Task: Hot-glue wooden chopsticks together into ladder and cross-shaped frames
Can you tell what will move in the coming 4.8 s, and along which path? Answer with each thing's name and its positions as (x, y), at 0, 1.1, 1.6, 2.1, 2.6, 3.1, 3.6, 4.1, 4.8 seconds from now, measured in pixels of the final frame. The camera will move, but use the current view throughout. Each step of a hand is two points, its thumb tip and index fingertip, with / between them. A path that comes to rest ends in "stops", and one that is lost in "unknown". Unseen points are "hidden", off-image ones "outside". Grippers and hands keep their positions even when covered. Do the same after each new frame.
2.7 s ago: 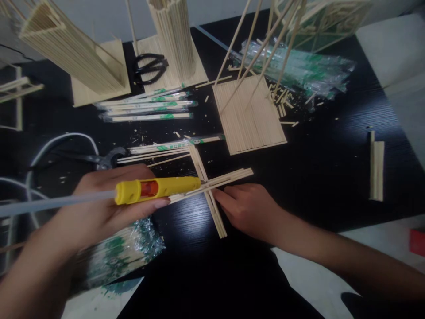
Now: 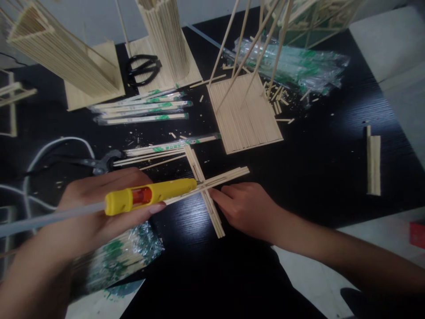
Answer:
yellow hot glue gun: (151, 194) (142, 204) (151, 218) (152, 217) (143, 202) (127, 145) (161, 240) (169, 234) (173, 235)
left hand: (158, 202)/(148, 210) (147, 212)/(143, 213) (152, 224)/(145, 214) (157, 224)/(144, 216) (148, 212)/(144, 208) (130, 156)/(125, 158) (152, 236)/(159, 231) (155, 234)/(164, 224) (158, 232)/(169, 221)

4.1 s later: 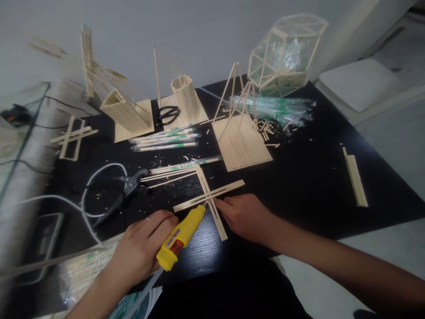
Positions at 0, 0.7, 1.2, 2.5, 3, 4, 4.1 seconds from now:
yellow hot glue gun: (182, 235) (185, 237) (184, 236) (180, 229) (179, 226) (174, 214) (171, 215)
left hand: (172, 233)/(179, 226) (174, 232)/(182, 224) (172, 229)/(181, 225) (179, 225)/(182, 221) (178, 226)/(180, 222) (182, 219)/(177, 219) (179, 218)/(175, 220)

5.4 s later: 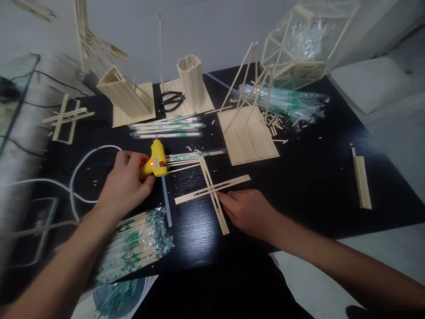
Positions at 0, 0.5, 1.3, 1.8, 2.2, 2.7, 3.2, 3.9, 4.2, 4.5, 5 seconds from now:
cross-shaped chopstick ladder frame: (212, 191) (213, 190) (212, 191) (213, 191) (213, 190) (212, 191) (212, 191) (212, 191) (212, 191) (212, 190) (213, 179)
left hand: (152, 174)/(149, 160) (151, 181)/(153, 158) (212, 187)/(204, 172) (211, 190)/(197, 173) (216, 189)/(199, 173) (214, 191)/(203, 176) (215, 190)/(206, 174) (216, 192)/(208, 174) (217, 190)/(208, 174) (215, 191)/(208, 175) (213, 182)/(210, 163)
right hand: (224, 203)/(213, 196) (225, 203)/(213, 194) (224, 203)/(213, 196) (224, 202)/(214, 199) (224, 201)/(214, 198) (224, 201)/(213, 197) (225, 202)/(216, 200) (225, 200)/(214, 197) (226, 201)/(214, 197) (224, 200)/(214, 197) (231, 185)/(236, 179)

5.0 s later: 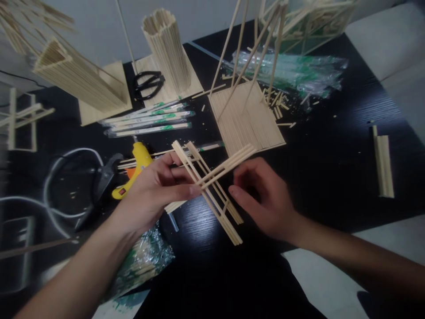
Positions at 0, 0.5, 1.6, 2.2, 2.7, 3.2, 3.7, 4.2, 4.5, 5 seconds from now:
cross-shaped chopstick ladder frame: (207, 185) (213, 189) (219, 198) (194, 172) (188, 172) (193, 176) (194, 178) stops
left hand: (206, 191)/(202, 164) (207, 203)/(204, 169) (214, 218)/(191, 188) (189, 187)/(174, 146) (186, 185)/(168, 162) (192, 189)/(178, 159) (191, 188)/(182, 164) stops
right hand: (229, 190)/(235, 181) (218, 198)/(218, 200) (219, 194)/(214, 185) (192, 176)/(192, 172) (182, 176)/(188, 173) (182, 179)/(190, 176) (182, 181)/(190, 179) (176, 183)/(194, 182) stops

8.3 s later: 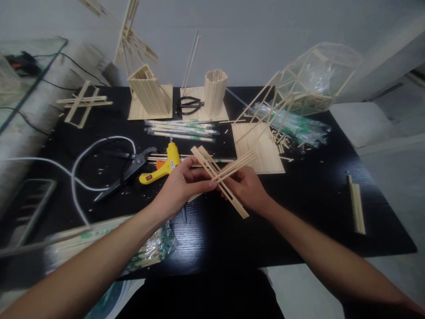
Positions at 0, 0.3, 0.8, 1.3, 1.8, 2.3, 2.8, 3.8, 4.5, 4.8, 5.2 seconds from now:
left hand: (218, 184)/(210, 164) (218, 185)/(209, 164) (218, 185)/(210, 164) (219, 181)/(210, 166) (218, 180)/(206, 165) (219, 179)/(205, 163) (217, 179)/(207, 161) (217, 178)/(207, 159) (216, 177)/(208, 160) (216, 178)/(207, 160) (208, 172)/(207, 161)
right hand: (211, 177)/(211, 181) (211, 177)/(212, 181) (211, 176)/(213, 181) (210, 176)/(214, 181) (210, 178)/(215, 183) (211, 175)/(216, 181) (213, 172)/(218, 177) (212, 173)/(217, 180) (212, 177)/(217, 178) (212, 179)/(218, 180) (236, 168)/(228, 177)

